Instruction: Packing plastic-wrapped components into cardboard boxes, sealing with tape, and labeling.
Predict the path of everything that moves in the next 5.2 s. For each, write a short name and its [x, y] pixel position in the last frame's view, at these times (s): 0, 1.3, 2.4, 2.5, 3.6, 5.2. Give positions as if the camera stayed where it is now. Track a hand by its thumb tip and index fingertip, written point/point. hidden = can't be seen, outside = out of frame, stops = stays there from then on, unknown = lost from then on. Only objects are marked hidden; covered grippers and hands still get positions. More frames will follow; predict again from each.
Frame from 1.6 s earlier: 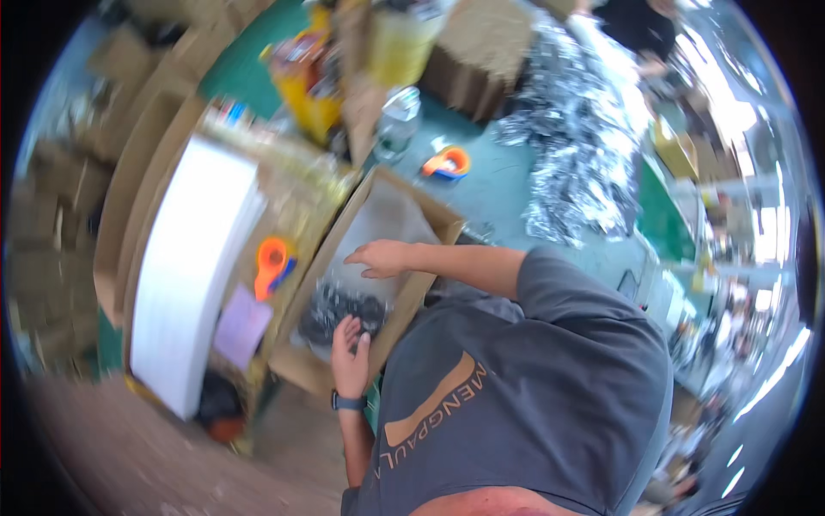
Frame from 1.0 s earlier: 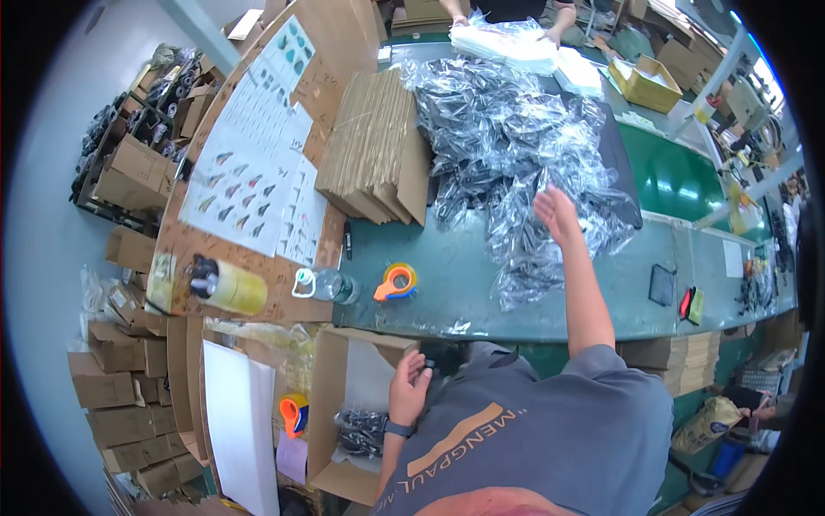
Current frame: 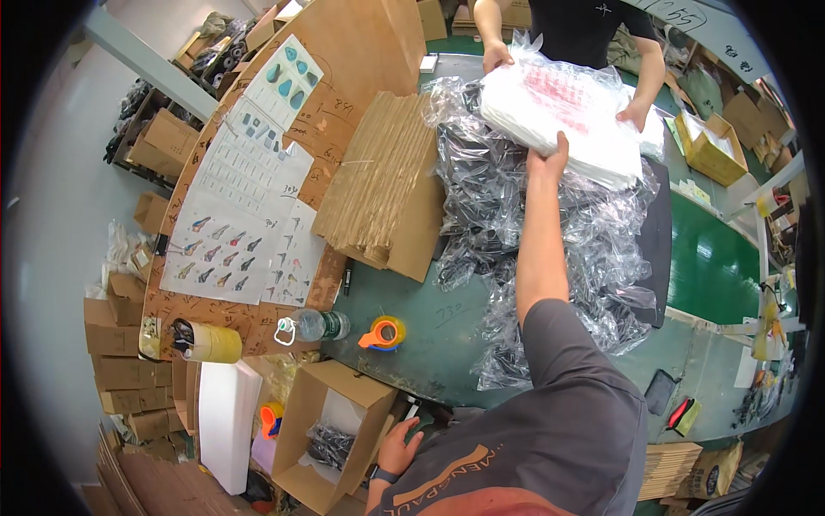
stack of clear plastic bags with red print: [557, 114] [569, 231] [486, 502] [486, 512] outside [514, 433]
left hand: [422, 434]/[416, 418] [504, 246]/[490, 233] [453, 474]/[464, 442] [453, 484]/[463, 452] outside [536, 393]/[545, 387]
right hand: [561, 131]/[557, 126] [619, 242]/[625, 240] [515, 507]/[526, 497] outside/[524, 506] outside [526, 466]/[528, 463]

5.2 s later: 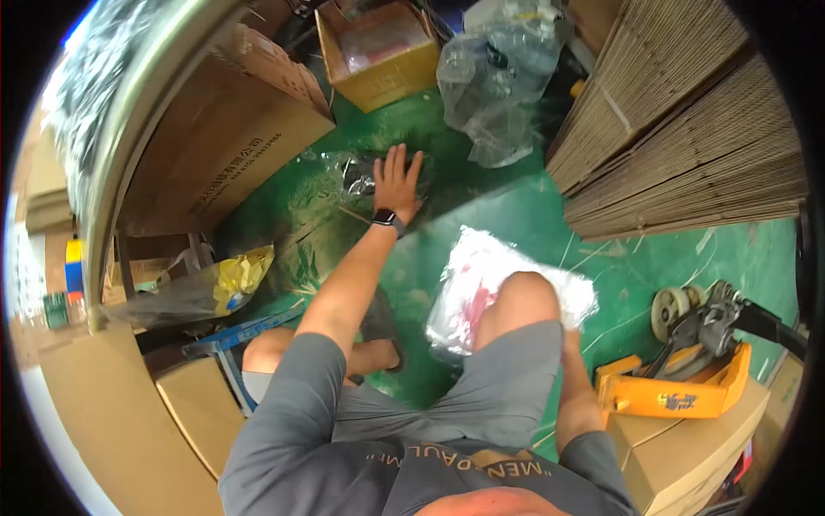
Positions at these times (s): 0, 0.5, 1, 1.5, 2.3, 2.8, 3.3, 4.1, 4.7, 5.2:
stack of clear plastic bags with red print: [487, 286] [459, 307] [464, 281] [480, 287] [492, 293] [477, 275] [483, 267] [450, 241] [294, 216] [315, 208]
shallow taped cardboard box: [378, 54] [378, 54] [378, 54] [378, 54] [372, 87] [320, 197] [325, 192] stops
plastic-wrapped black saddle: [361, 175] [442, 248] [44, 177] hidden hidden hidden hidden hidden hidden hidden
left hand: [430, 183]/[427, 156] [313, 158]/[319, 171] [47, 227]/[52, 218] [333, 158]/[327, 137] [349, 136]/[356, 132] [350, 259]/[353, 245] [481, 290]/[446, 271] [416, 241]/[393, 219] [253, 196]/[251, 195] [293, 205]/[264, 193]
right hand: [569, 325]/[571, 317] [545, 311]/[555, 303] [551, 304]/[555, 293] [564, 342]/[571, 332] [568, 315]/[575, 306] [561, 321]/[563, 312] [559, 316]/[562, 308] [553, 258]/[563, 232] [350, 184]/[365, 170] [374, 178]/[378, 169]

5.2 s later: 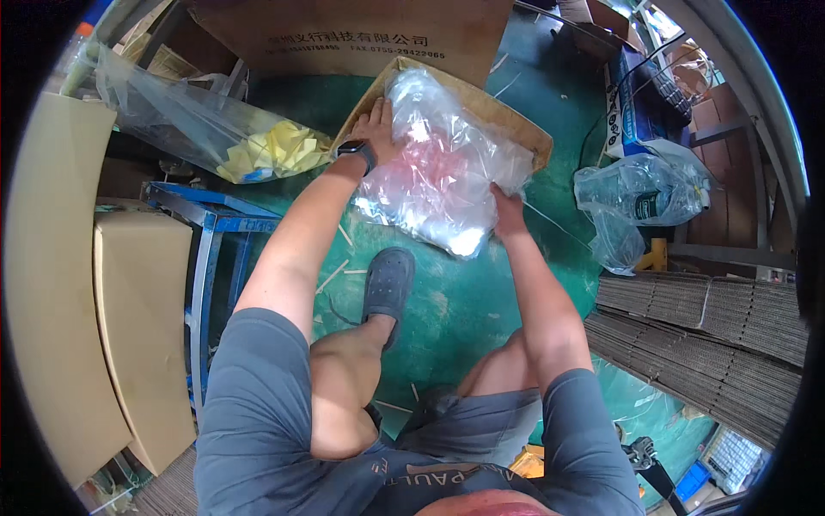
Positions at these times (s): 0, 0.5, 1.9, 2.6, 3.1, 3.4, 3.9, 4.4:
stack of clear plastic bags with red print: [438, 165] [438, 169] [520, 212] [588, 106] hidden hidden hidden hidden
shallow taped cardboard box: [470, 114] [458, 116] [564, 200] [613, 146] hidden hidden hidden hidden
left hand: [404, 137]/[385, 98] [403, 152]/[395, 113] [452, 249]/[477, 214] [371, 359]/[370, 329] [393, 299]/[390, 290] [354, 346]/[349, 317] [189, 323]/[215, 281] unknown
right hand: [491, 183]/[493, 176] [489, 195]/[510, 191] [505, 260]/[486, 260] [518, 229]/[523, 211] [527, 449]/[537, 443] [487, 467]/[504, 449] outside/[467, 13] unknown

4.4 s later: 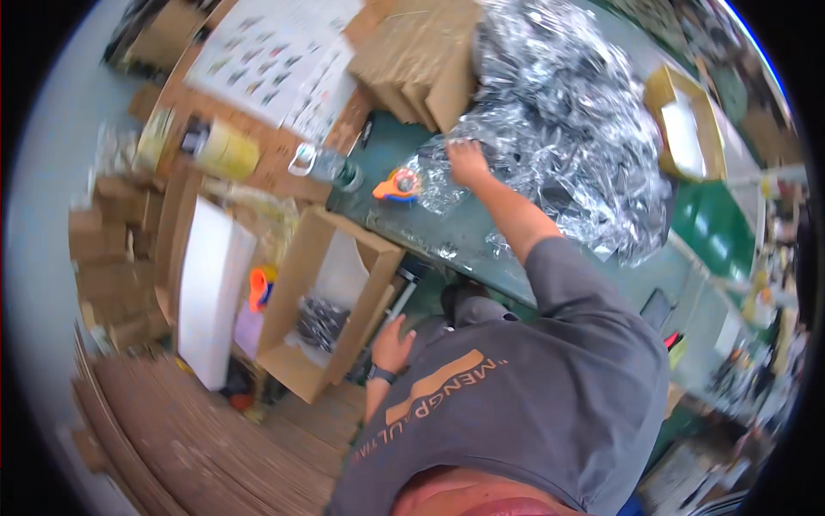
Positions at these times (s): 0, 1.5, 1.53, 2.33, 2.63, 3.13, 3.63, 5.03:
plastic-wrapped black saddle: [445, 174] [369, 273] [364, 274] [311, 313] [353, 298] [326, 312] stops
plastic-wrapped black saddle: hidden [421, 181] [414, 178] [308, 295] [351, 280] [331, 299] stops
plastic-wrapped black saddle: hidden hidden hidden hidden hidden hidden [530, 211] [288, 286]
left hand: [414, 332]/[403, 314] [405, 295]/[394, 275] [403, 298]/[383, 279] [337, 338]/[329, 332] [325, 382]/[309, 372] [346, 335]/[337, 316] [458, 264]/[452, 238] [333, 309]/[320, 289]
right hand: [455, 163]/[452, 143] [439, 189]/[434, 174] [428, 195]/[425, 181] [309, 304]/[313, 302] [348, 289]/[354, 286] [398, 214]/[398, 202] [542, 212]/[540, 197] [287, 290]/[280, 252]

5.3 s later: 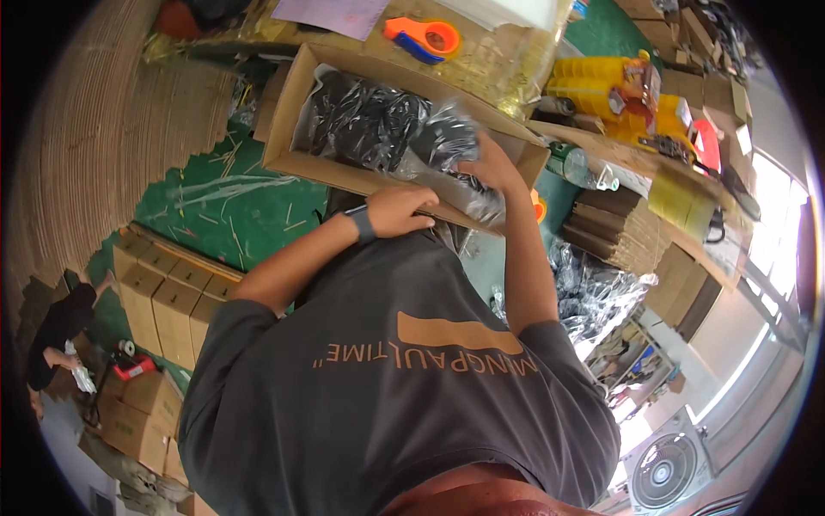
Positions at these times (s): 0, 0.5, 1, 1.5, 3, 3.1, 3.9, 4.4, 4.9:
plastic-wrapped black saddle: [454, 148] [422, 137] [431, 143] stops
plastic-wrapped black saddle: hidden hidden [530, 322] [529, 336] [521, 194] [521, 194] [458, 157] [467, 161] [467, 161]
left hand: [430, 223]/[432, 202] [380, 219]/[381, 193] [471, 260]/[480, 244] [519, 315]/[539, 308] [493, 233]/[504, 209] [492, 235]/[504, 211] [382, 205]/[387, 171] outside outside
right hand: [458, 166]/[467, 131] [419, 161]/[414, 146] [537, 316]/[537, 334] [524, 341]/[532, 341] [515, 251]/[546, 226] [523, 245]/[557, 225] [459, 153]/[460, 157] [480, 215]/[495, 203] [502, 248]/[513, 238]

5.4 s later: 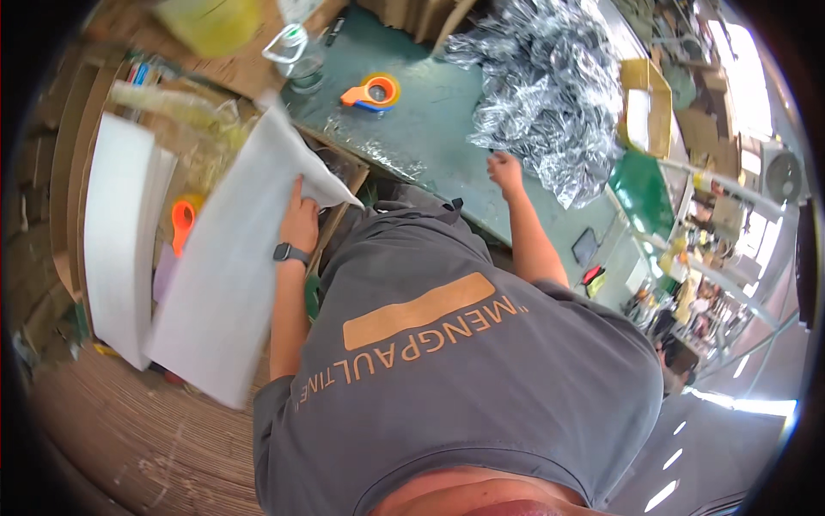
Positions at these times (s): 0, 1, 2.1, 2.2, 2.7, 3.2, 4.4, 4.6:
white foam sheet: [239, 252] [248, 265] [248, 265] [248, 265] [248, 265] [275, 230] [279, 222] [284, 213]
plastic-wrapped black saddle: hidden [430, 144] [238, 265] [215, 281] [227, 321] [295, 207] [429, 117] [442, 107]
plastic-wrapped black saddle: hidden [520, 138] [225, 248] [193, 307] [212, 301] [291, 189] [443, 101] [452, 94]
left hand: [309, 210]/[307, 205] [453, 171]/[434, 148] [294, 256]/[287, 229] [284, 256]/[268, 232] [287, 289]/[273, 271] [281, 273]/[254, 255] [294, 231]/[261, 216] [294, 214]/[259, 197]
right hand: [489, 156]/[493, 152] [515, 142]/[508, 150] [346, 233]/[317, 207] [298, 270]/[260, 261] [242, 251]/[241, 230] [298, 181]/[304, 180] [446, 97]/[453, 96] [431, 35]/[465, 23]

